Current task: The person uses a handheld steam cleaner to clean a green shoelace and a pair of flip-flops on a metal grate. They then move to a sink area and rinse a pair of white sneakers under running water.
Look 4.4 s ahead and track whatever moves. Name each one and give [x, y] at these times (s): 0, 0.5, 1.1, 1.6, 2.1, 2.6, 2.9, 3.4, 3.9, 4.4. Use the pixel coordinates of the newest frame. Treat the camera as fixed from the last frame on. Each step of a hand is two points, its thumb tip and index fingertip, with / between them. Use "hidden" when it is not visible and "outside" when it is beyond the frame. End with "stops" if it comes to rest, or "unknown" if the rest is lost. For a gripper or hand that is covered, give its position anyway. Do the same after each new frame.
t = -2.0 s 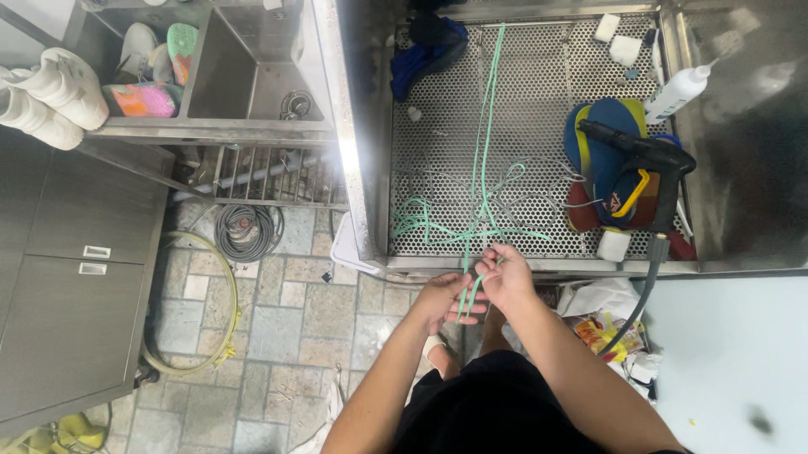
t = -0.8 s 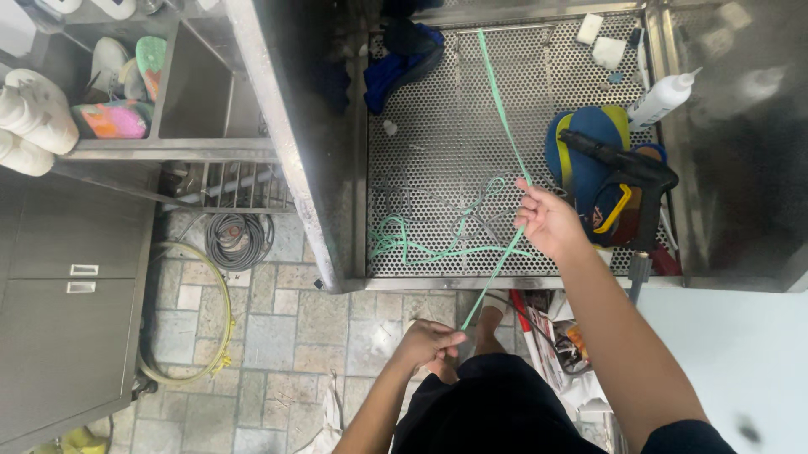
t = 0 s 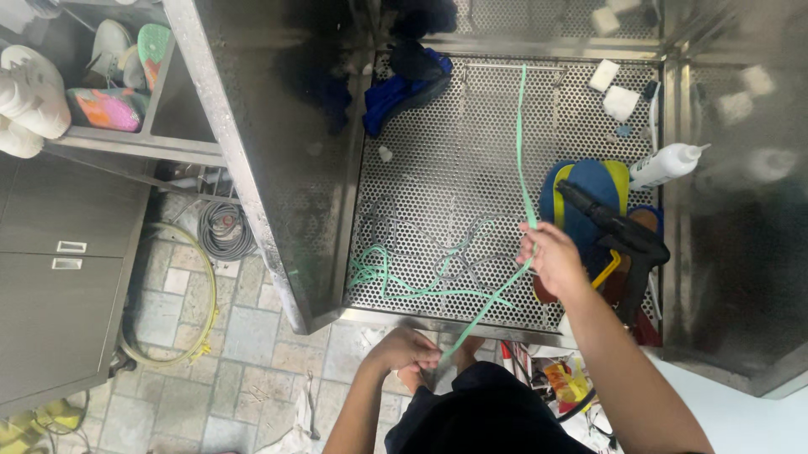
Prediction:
mint green shoelace: [530, 221] [477, 225] [497, 242] [512, 261] [512, 260] [510, 269] [510, 265] [513, 263] [523, 287] [506, 291]
black steam cleaner gun: [627, 236] [633, 243] [653, 389] outside outside outside outside outside [565, 444] [529, 403]
left hand: [435, 356]/[435, 358] [414, 404]/[417, 402] [454, 412]/[459, 414] [491, 438]/[494, 436] [482, 439]/[486, 440] [488, 446]/[492, 445] [490, 446]/[494, 444] [494, 450]/[497, 447] outside outside
right hand: [529, 232]/[522, 229] [619, 272]/[678, 257] [652, 431]/[628, 411] outside outside outside outside outside outside [508, 437]/[520, 422]

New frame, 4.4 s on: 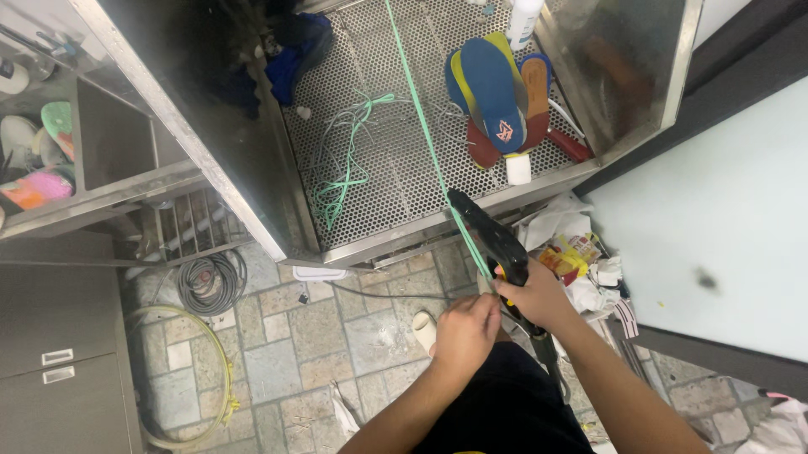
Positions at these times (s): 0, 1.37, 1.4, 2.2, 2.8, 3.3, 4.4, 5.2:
mint green shoelace: [432, 151] [440, 156] [440, 156] [449, 148] [448, 148] [448, 145] [423, 131] [421, 139]
black steam cleaner gun: [502, 250] [550, 321] [549, 316] [514, 236] [509, 233] [517, 233] [540, 255] [526, 282]
left hand: [498, 308]/[494, 306] [496, 323]/[494, 321] [496, 323]/[494, 321] [515, 316]/[509, 313] [525, 310]/[518, 307] [487, 250]/[494, 249] [455, 261]/[458, 265] [451, 272]/[455, 273]
right hand: [496, 285]/[504, 272] [537, 351]/[568, 392] [534, 343]/[564, 383] [506, 270]/[509, 258] [505, 268]/[507, 257] [511, 269]/[513, 255] [532, 284]/[538, 294] [516, 316]/[531, 333]

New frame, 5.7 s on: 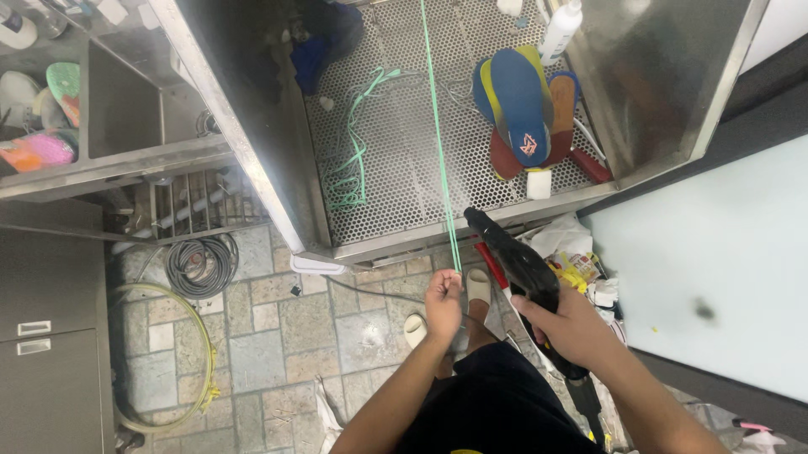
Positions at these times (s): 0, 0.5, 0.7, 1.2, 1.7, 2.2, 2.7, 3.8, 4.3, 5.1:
mint green shoelace: [439, 139] [439, 137] [440, 136] [443, 139] [445, 142] [446, 143] [453, 149] [458, 126] [449, 114] [429, 107]
black steam cleaner gun: [525, 270] [525, 269] [522, 264] [519, 249] [519, 221] [520, 222] [519, 207] [505, 207] [501, 202] [529, 192]
left hand: [457, 277]/[460, 278] [458, 278]/[462, 280] [459, 280]/[463, 282] [464, 282]/[467, 283] [466, 285]/[469, 286] [467, 285]/[470, 287] [477, 284]/[480, 285] [504, 259]/[483, 239] [474, 203]/[475, 206] [439, 217]/[442, 224]
right hand: [516, 301]/[529, 317] [513, 295]/[530, 308] [512, 292]/[528, 311] [507, 277]/[522, 295] [509, 249]/[520, 264] [509, 247]/[519, 261] [505, 247]/[507, 243] [501, 238]/[501, 230] [503, 235]/[506, 225] [523, 221]/[525, 231]

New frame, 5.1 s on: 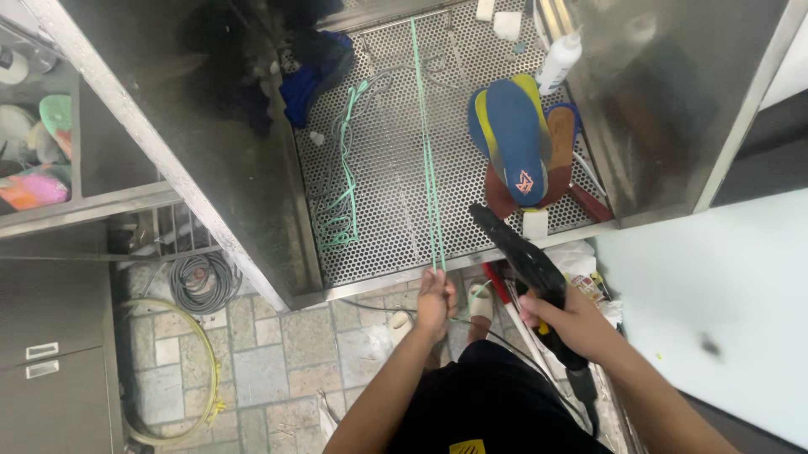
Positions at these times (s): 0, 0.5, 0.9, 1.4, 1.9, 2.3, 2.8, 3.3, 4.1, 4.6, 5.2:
mint green shoelace: [427, 158] [426, 167] [429, 168] [430, 170] [430, 173] [435, 168] [406, 151] [403, 144] [370, 133] [394, 136] [414, 134]
black steam cleaner gun: [533, 267] [522, 320] [517, 310] [519, 294] [517, 270] [515, 210] [532, 219] [551, 216] [478, 222] [476, 218] [484, 163]
left hand: [439, 271]/[442, 279] [434, 289]/[438, 292] [439, 291]/[443, 291] [442, 294]/[447, 294] [445, 298]/[448, 298] [452, 296]/[453, 296] [367, 247]/[360, 246] [395, 204]/[392, 201] [362, 200]/[365, 201] [414, 219]/[414, 220] [446, 212]/[445, 214]
right hand: [527, 300]/[528, 307] [515, 352]/[535, 367] [509, 343]/[521, 357] [510, 326]/[532, 350] [509, 301]/[527, 322] [507, 239]/[519, 254] [532, 252]/[533, 255] [550, 250]/[550, 254] [468, 254]/[478, 262] [466, 246]/[475, 259] [474, 190]/[502, 210]

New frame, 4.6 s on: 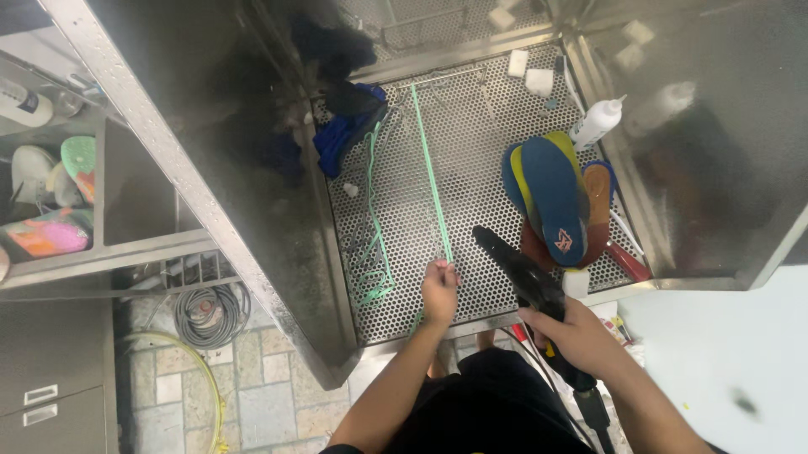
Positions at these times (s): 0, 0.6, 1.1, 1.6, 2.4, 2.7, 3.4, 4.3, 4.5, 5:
mint green shoelace: [432, 183] [452, 182] [453, 179] [454, 180] [454, 176] [456, 174] [435, 174] [450, 171] [453, 174] [458, 174]
black steam cleaner gun: [533, 282] [542, 227] [531, 185] [509, 154] [486, 103] [487, 90] [567, 190] [563, 179] [566, 181] [557, 191]
left hand: [451, 267]/[450, 268] [483, 261]/[482, 262] [486, 261]/[483, 262] [489, 260]/[485, 260] [490, 257]/[488, 257] [492, 257]/[489, 256] [452, 210]/[441, 204] [461, 207]/[454, 209] [477, 220]/[475, 221] [482, 227]/[480, 225]
right hand: [524, 313]/[531, 325] [532, 255]/[561, 276] [527, 212]/[541, 223] [503, 180]/[523, 193] [479, 127]/[489, 140] [479, 116]/[487, 130] [562, 217]/[567, 233] [557, 204]/[559, 215] [560, 204]/[563, 218] [552, 214]/[557, 225]

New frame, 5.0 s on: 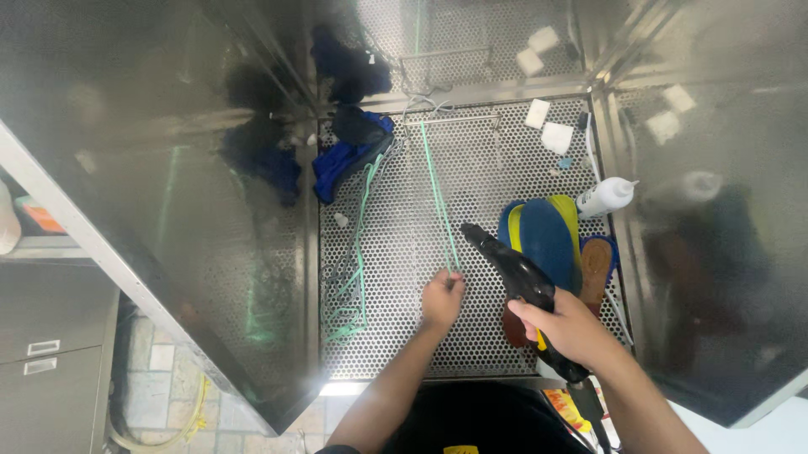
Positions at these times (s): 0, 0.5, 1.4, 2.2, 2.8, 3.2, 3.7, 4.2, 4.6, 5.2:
mint green shoelace: [444, 221] [445, 216] [443, 217] [444, 224] [434, 245] [426, 248] [404, 264] [423, 244] [468, 230] [436, 236]
mint green shoelace: [359, 271] [359, 271] [359, 271] [359, 271] [359, 271] [359, 271] [359, 271] [359, 271] [361, 257] [472, 308]
black steam cleaner gun: [525, 279] [512, 262] [487, 201] [531, 265] [519, 413] [504, 408] [555, 284] [552, 212] stops
left hand: [459, 281]/[458, 278] [466, 282]/[467, 281] [466, 287]/[468, 282] [448, 284]/[455, 280] [447, 323]/[459, 325] [441, 335]/[451, 342] [437, 393]/[430, 389] [455, 341]/[474, 345] [370, 269]/[357, 253] [475, 303]/[486, 290]
right hand: [513, 304]/[519, 314] [501, 287]/[514, 304] [475, 225]/[488, 242] [516, 297]/[519, 304] [503, 447]/[511, 448] [485, 440]/[487, 436] [538, 304]/[556, 299] [502, 298]/[471, 269] [475, 322]/[467, 314] [482, 307]/[471, 303]

